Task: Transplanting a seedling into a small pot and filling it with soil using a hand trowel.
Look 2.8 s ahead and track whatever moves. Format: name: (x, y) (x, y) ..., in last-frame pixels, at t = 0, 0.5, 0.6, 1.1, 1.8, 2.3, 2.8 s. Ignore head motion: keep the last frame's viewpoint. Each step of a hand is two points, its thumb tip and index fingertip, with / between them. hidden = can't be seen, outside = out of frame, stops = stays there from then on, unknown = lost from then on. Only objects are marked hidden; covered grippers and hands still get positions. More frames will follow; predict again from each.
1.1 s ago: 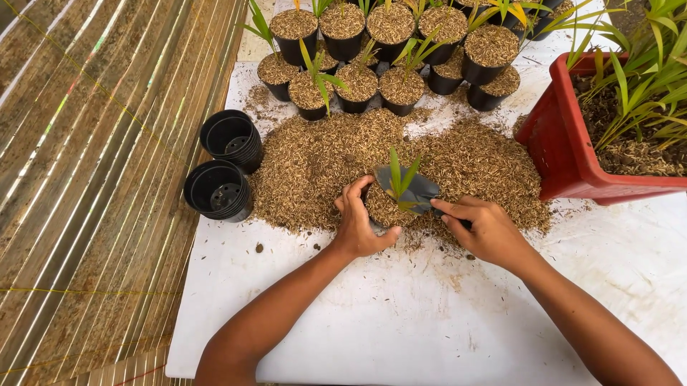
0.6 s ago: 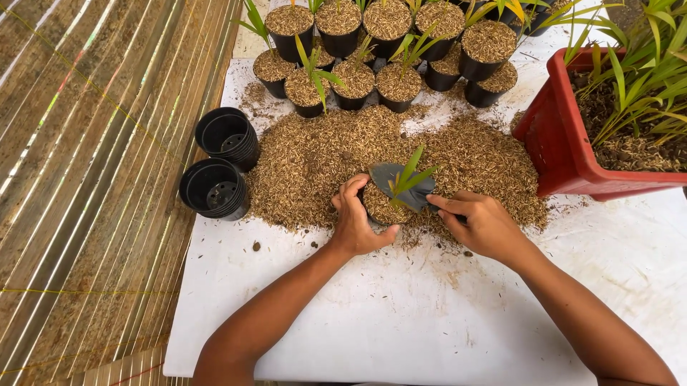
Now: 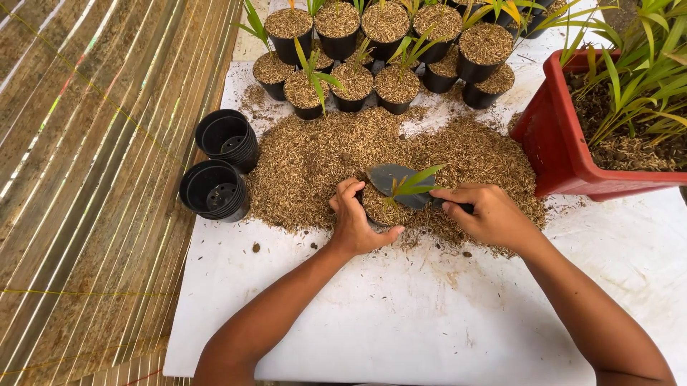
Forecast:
dark metal hand trowel: (412, 188) (434, 167) (438, 166) (439, 184) (437, 192) stops
small black pot with seedling: (386, 206) (389, 204) (389, 204) (389, 202) (389, 201) (383, 202) (393, 193)
left hand: (397, 228)/(364, 186) (402, 227)/(366, 184) (404, 229)/(367, 184) (402, 228)/(371, 184) (373, 202)/(363, 182) (358, 197)/(357, 184) (357, 197)/(357, 182)
right hand: (445, 203)/(433, 193) (452, 198)/(444, 173) (446, 209)/(440, 194) (431, 223)/(450, 204) (425, 224)/(440, 180) (394, 235)/(397, 183) (402, 223)/(409, 176)

